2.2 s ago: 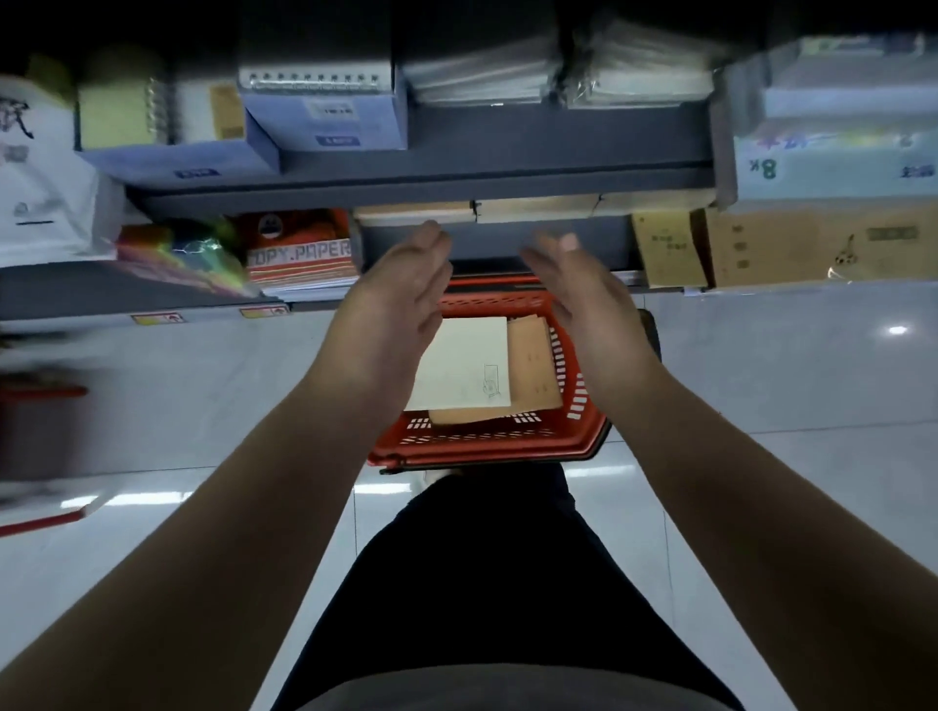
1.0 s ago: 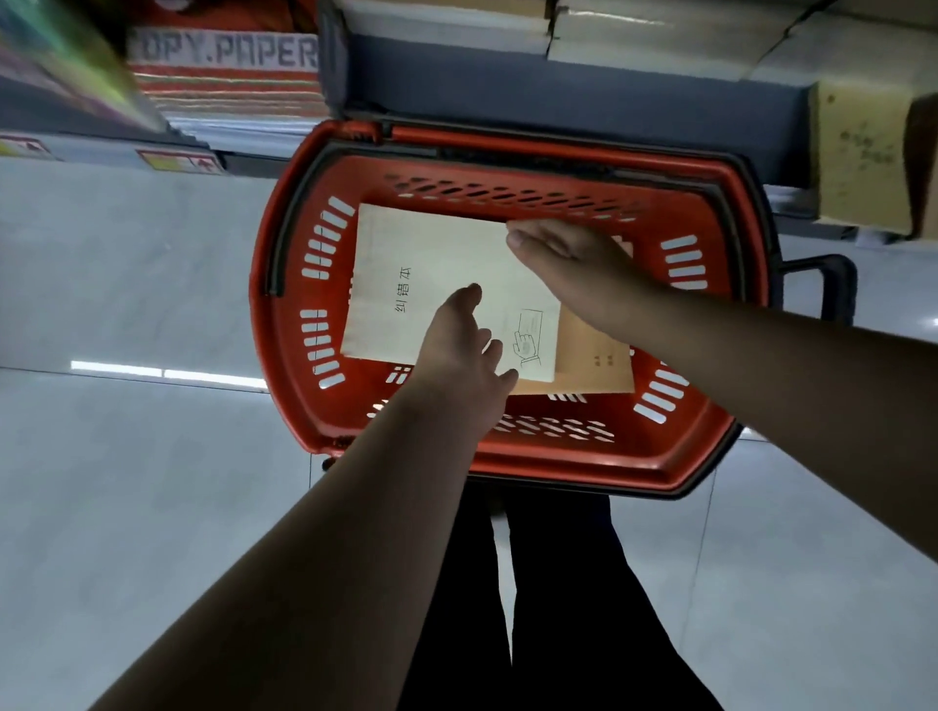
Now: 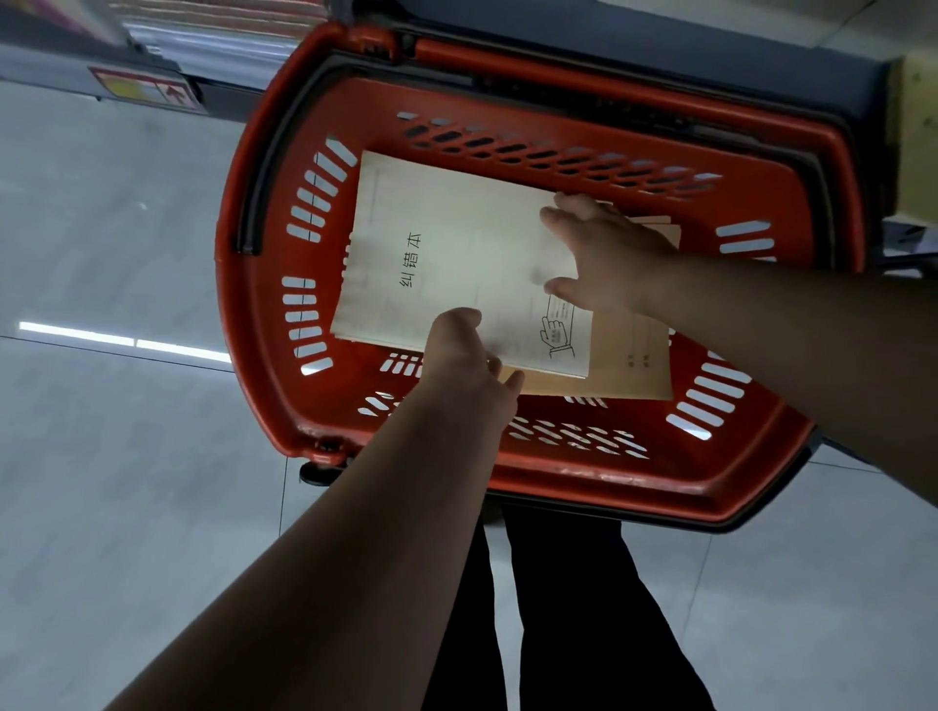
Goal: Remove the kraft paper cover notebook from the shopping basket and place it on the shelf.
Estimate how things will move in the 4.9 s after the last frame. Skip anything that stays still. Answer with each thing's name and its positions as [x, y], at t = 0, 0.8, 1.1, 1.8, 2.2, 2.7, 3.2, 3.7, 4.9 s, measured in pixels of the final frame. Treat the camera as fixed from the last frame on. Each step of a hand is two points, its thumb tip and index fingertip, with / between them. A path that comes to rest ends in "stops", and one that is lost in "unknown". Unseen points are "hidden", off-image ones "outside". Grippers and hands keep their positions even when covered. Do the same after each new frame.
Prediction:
cream notebook with hand drawing: [469, 264] [490, 250] [510, 244] hidden hidden hidden hidden hidden hidden
left hand: [488, 321]/[497, 335] [498, 299]/[500, 302] [464, 281]/[460, 274] [411, 90]/[423, 104] unknown
right hand: [545, 285]/[547, 203] [568, 221]/[567, 221] [632, 196]/[624, 187] [846, 190]/[798, 155] outside unknown

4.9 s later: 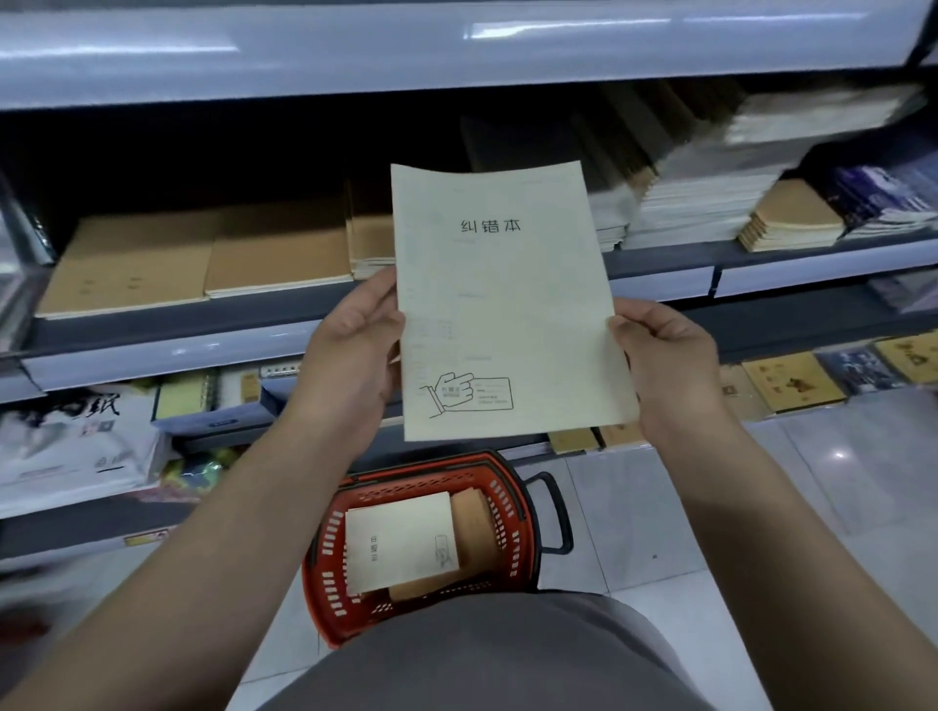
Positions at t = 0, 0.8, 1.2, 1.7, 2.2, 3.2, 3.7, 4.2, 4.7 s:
cream notebook with hand drawing: [506, 301] [561, 257] [561, 244] [556, 226] [556, 206] [548, 188] [544, 179] stops
left hand: [403, 312]/[424, 264] [488, 284]/[517, 235] [547, 306]/[536, 241] [525, 303]/[491, 238] [519, 270]/[517, 230] [538, 259]/[496, 212] [542, 216]/[505, 210] [463, 251]/[445, 224] [327, 359]/[333, 324]
right hand: [611, 321]/[602, 305] [643, 263]/[637, 248] [642, 248]/[635, 240] [606, 287]/[615, 237] [634, 255]/[632, 245] [599, 269]/[604, 237] [597, 211]/[612, 182] [556, 225]/[560, 202] [446, 327]/[446, 300]

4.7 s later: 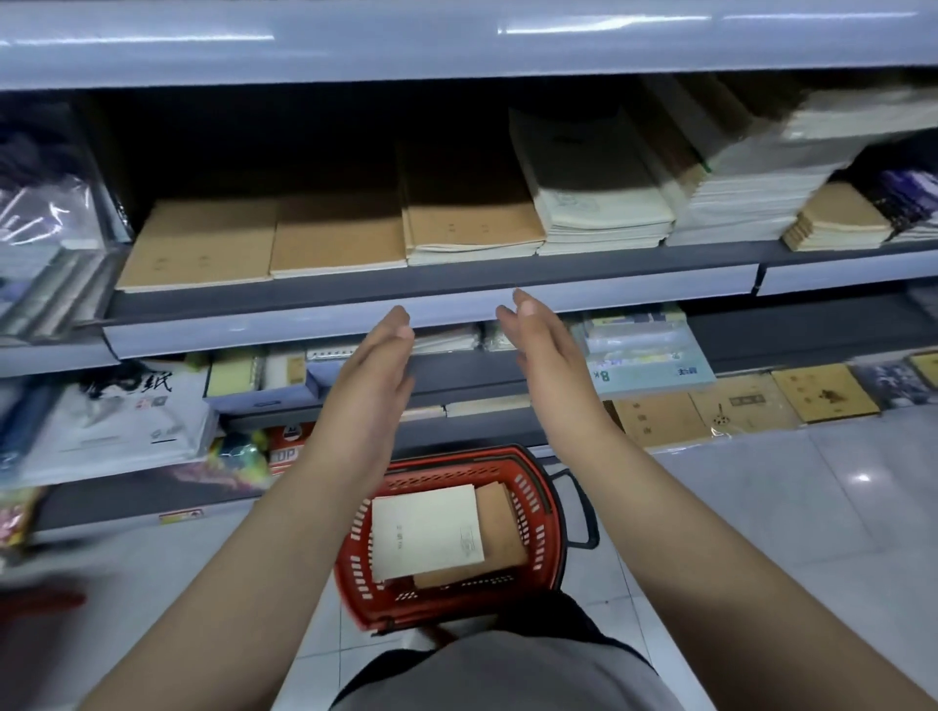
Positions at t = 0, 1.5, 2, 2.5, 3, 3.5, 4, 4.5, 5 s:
left hand: [405, 329]/[404, 300] [381, 465]/[384, 466] [394, 517]/[394, 520] [413, 538]/[425, 545] [413, 553]/[423, 567] [426, 554]/[432, 559] [445, 553]/[441, 558] [422, 555]/[400, 559] [406, 564]/[379, 555]
right hand: [522, 300]/[510, 282] [431, 444]/[432, 445] [438, 477]/[433, 477] [430, 494]/[433, 487] [426, 499]/[431, 485] [437, 522]/[438, 487] [449, 531]/[448, 496] [444, 506]/[450, 497] [462, 507]/[461, 503]

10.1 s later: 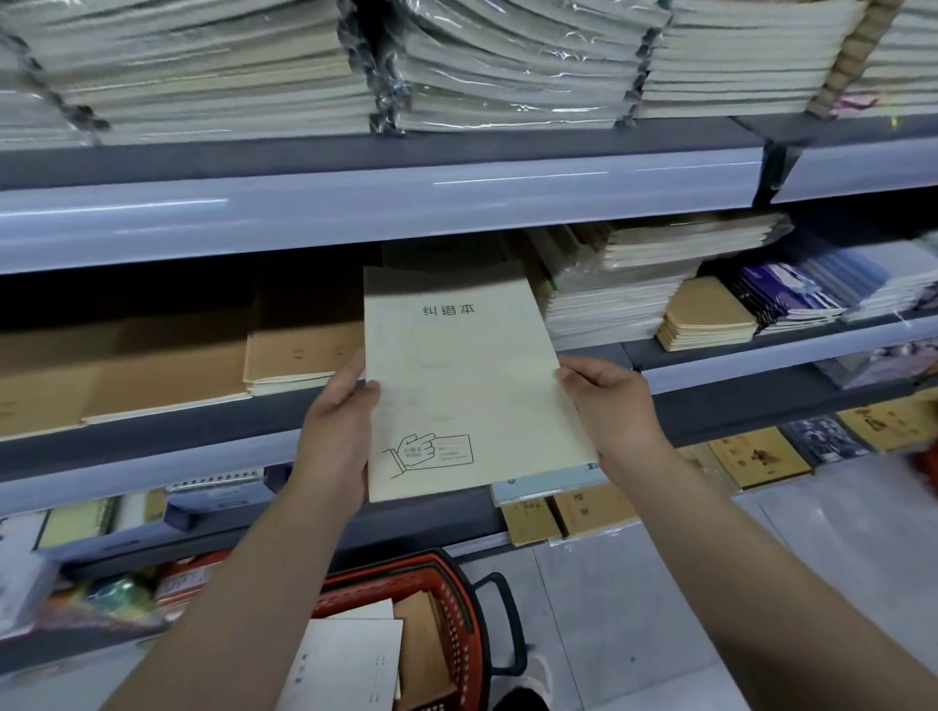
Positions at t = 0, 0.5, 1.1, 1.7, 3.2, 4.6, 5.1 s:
cream notebook with hand drawing: [466, 378] [479, 355] [473, 331] [477, 312] [464, 288] [387, 357] hidden
left hand: [370, 392]/[392, 343] [391, 373]/[405, 338] [443, 411]/[423, 355] [442, 396]/[424, 337] [398, 343]/[393, 320] [165, 555]/[228, 523] [199, 586]/[245, 562]
right hand: [561, 372]/[545, 362] [554, 356]/[542, 347] [543, 333]/[548, 339] [515, 370]/[528, 344] [537, 347]/[514, 329] [345, 503]/[330, 490] [315, 551]/[318, 545]

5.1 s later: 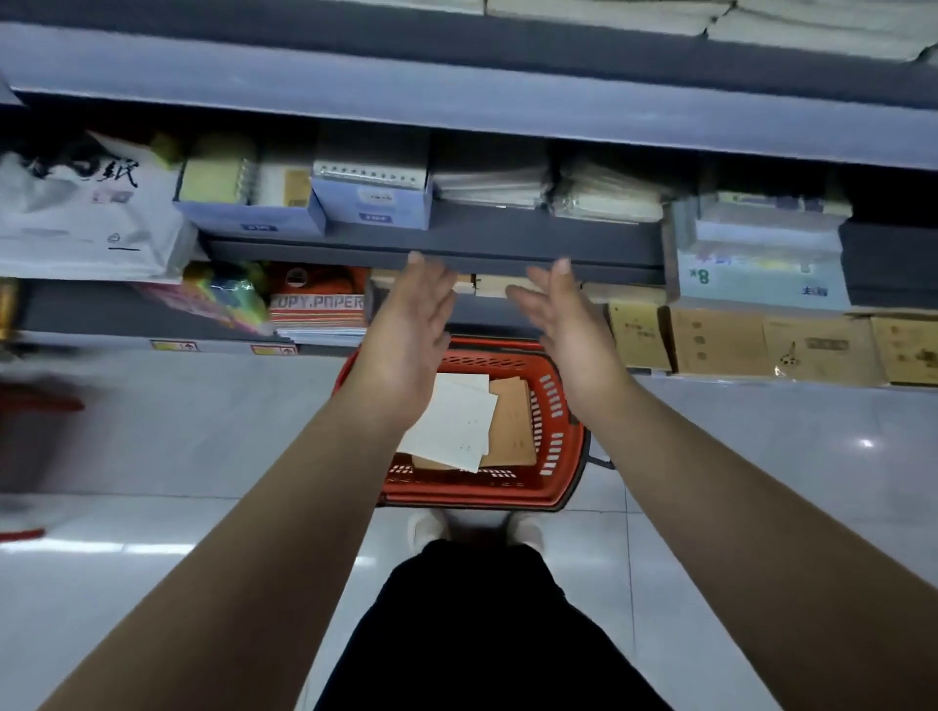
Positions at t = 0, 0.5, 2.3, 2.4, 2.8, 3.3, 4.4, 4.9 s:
white notebook with name lines: [444, 424] [444, 424] [429, 425] [430, 425] [434, 433] [454, 427] [760, 454] outside
left hand: [414, 254]/[443, 257] [423, 341]/[441, 344] unknown
right hand: [558, 254]/[524, 265] [492, 326]/[479, 330] [478, 404]/[481, 397] [486, 404]/[485, 398] [495, 416]/[493, 410] [534, 434]/[522, 424] outside/[933, 440] outside

